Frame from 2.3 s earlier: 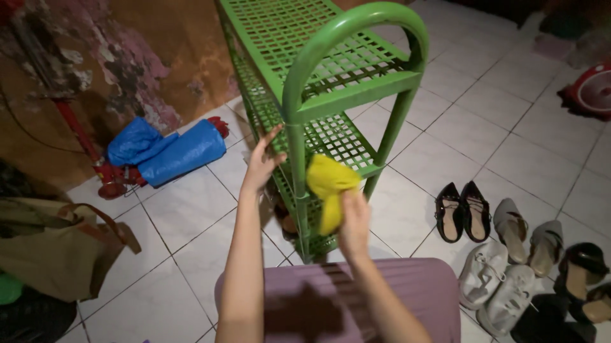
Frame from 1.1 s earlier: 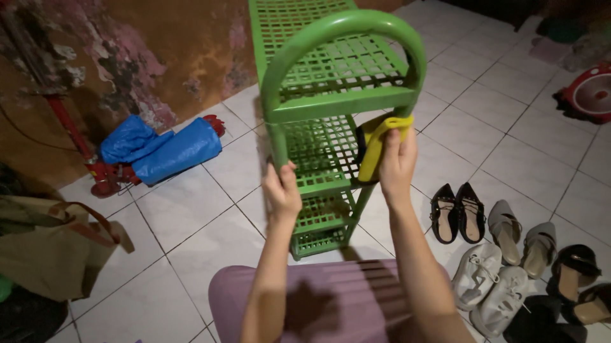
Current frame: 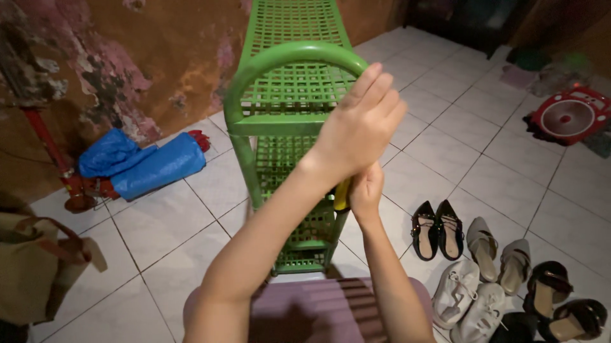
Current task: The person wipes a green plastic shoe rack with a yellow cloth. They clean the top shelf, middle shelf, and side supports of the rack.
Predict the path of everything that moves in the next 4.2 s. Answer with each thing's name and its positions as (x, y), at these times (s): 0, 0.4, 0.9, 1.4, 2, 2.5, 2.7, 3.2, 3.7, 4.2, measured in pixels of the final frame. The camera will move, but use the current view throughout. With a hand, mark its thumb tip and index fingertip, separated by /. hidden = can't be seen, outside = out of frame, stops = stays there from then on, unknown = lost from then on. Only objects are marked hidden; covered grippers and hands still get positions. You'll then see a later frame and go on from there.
yellow cloth: (341, 195) (352, 179) (355, 181) (365, 166) (363, 165) (358, 171) (357, 180) (346, 197) (348, 198) (358, 200)
left hand: (390, 106)/(393, 112) (354, 146)/(364, 119) (354, 141)/(367, 116) (365, 175)/(368, 143) (376, 152)/(357, 133) (362, 162)/(350, 147) (362, 173)/(349, 158) (348, 204)/(341, 190) (341, 209)/(340, 190) (317, 210)/(305, 184)
right hand: (365, 168)/(352, 162) (368, 161)/(354, 153) (367, 162)/(355, 153) (366, 172)/(353, 156) (388, 142)/(380, 123) (380, 153)/(366, 140) (371, 163)/(357, 153) (354, 192)/(351, 179) (352, 201)/(356, 188) (364, 195)/(365, 187)

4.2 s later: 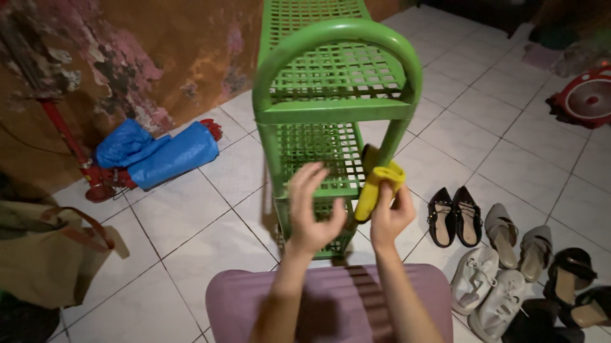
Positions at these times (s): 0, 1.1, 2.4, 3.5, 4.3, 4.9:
green plastic shoe rack: (329, 119) (338, 121) (307, 110) (322, 120) stops
yellow cloth: (378, 186) (378, 171) (395, 126) (407, 152) (416, 227) (374, 236)
left hand: (338, 196)/(327, 169) (305, 194)/(305, 177) (377, 210)/(341, 179) (427, 215)/(405, 164) (385, 229)/(364, 204) (370, 236)/(352, 220)
right hand: (384, 180)/(385, 172) (382, 179)/(398, 161) (400, 126)/(407, 110) (429, 143)/(433, 139) (439, 237)/(438, 228) (406, 235)/(402, 205)

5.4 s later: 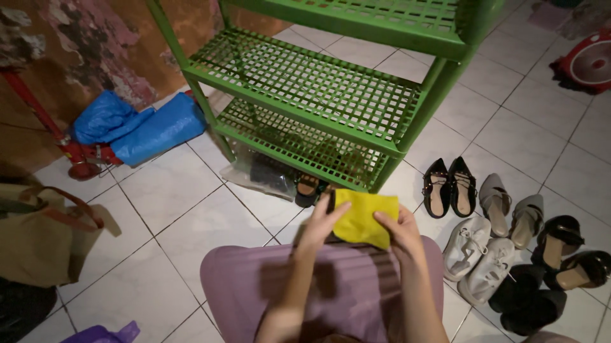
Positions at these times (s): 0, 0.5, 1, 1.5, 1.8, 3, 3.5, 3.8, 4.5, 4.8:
green plastic shoe rack: (310, 88) (310, 88) (298, 87) (293, 86) (291, 92) (313, 93) (313, 93) (319, 95) (321, 101) (326, 113)
yellow cloth: (364, 218) (424, 178) (373, 169) (385, 149) (395, 145) (406, 171) (338, 155) (315, 164) (319, 174) (326, 183)
left hand: (351, 205)/(337, 191) (312, 164)/(301, 151) (261, 150)/(246, 151) (266, 155)/(248, 158) (271, 166)/(254, 172) (270, 167)/(230, 158) (304, 160)/(304, 152) (290, 186)/(292, 155) (285, 176)/(294, 171) (290, 186)/(300, 180)
right hand: (373, 214)/(377, 202) (433, 173)/(439, 169) (374, 160)/(386, 153) (386, 143)/(396, 133) (399, 137)/(410, 125) (406, 177)/(415, 167) (329, 167)/(339, 146) (329, 187)/(327, 158) (341, 180)/(329, 169) (349, 190)/(336, 180)

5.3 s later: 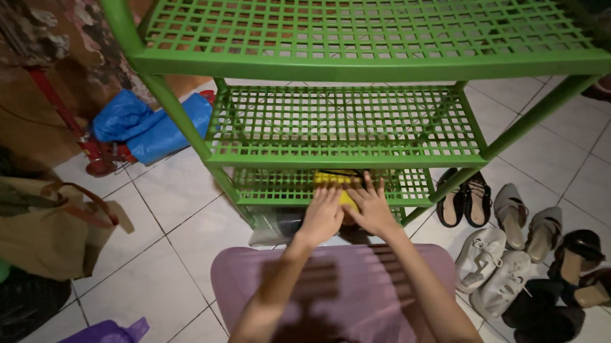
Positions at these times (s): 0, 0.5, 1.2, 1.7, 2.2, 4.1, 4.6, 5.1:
yellow cloth: (339, 188) (321, 181) (370, 162) (367, 156) (311, 156) (384, 170) (354, 157) (356, 173)
left hand: (341, 207)/(340, 189) (323, 197)/(317, 202) (370, 190)/(362, 188) (360, 194)/(348, 184) (311, 181)/(302, 183) (382, 189)/(375, 177) (350, 179)/(342, 175) (358, 190)/(353, 190)
right hand: (341, 206)/(344, 189) (320, 193)/(323, 183) (372, 195)/(377, 191) (368, 188)/(371, 185) (313, 185)/(316, 180) (383, 199)/(384, 193) (355, 188)/(352, 183) (355, 193)/(359, 195)

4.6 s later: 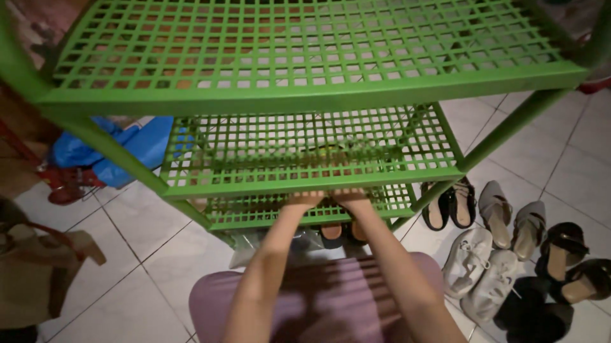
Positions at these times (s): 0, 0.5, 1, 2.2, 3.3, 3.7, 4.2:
yellow cloth: (329, 160) (329, 178) (358, 189) (365, 165) (292, 186) (258, 190) (261, 164)
left hand: (327, 183)/(319, 179) (332, 196)/(328, 196) (364, 209)/(364, 198) (372, 187)/(362, 190) (295, 205)/(292, 191) (270, 204)/(258, 190) (270, 180)/(261, 180)
right hand: (333, 192)/(330, 187) (330, 199)/(334, 201) (361, 200)/(370, 198) (372, 187)/(374, 179) (297, 202)/(299, 188) (261, 199)/(259, 193) (266, 188)/(271, 180)

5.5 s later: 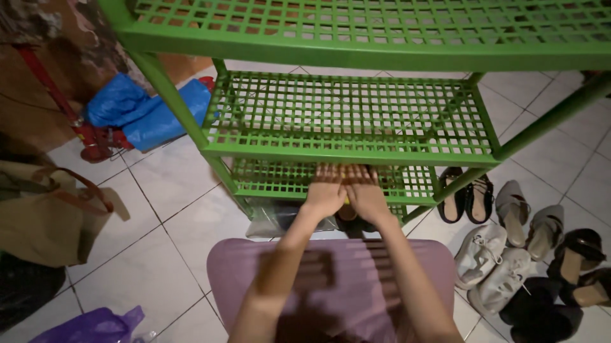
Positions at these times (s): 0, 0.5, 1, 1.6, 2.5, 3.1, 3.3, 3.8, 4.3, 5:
yellow cloth: (345, 179) (363, 178) (397, 177) (355, 178) (382, 161) (368, 151) (362, 152) (344, 175) (338, 153) (287, 141)
left hand: (347, 183)/(342, 180) (371, 197)/(368, 182) (404, 200)/(404, 189) (360, 184)/(355, 182) (387, 191)/(374, 191) (364, 164)/(358, 147) (358, 175)/(350, 166) (352, 186)/(346, 172) (338, 176)/(330, 174) (292, 159)/(285, 153)
right hand: (344, 186)/(347, 168) (369, 198)/(371, 190) (405, 190)/(406, 187) (354, 186)/(353, 172) (380, 194)/(386, 185) (370, 176)/(367, 168) (362, 179)/(361, 179) (346, 186)/(346, 168) (341, 176)/(344, 168) (302, 166)/(302, 160)

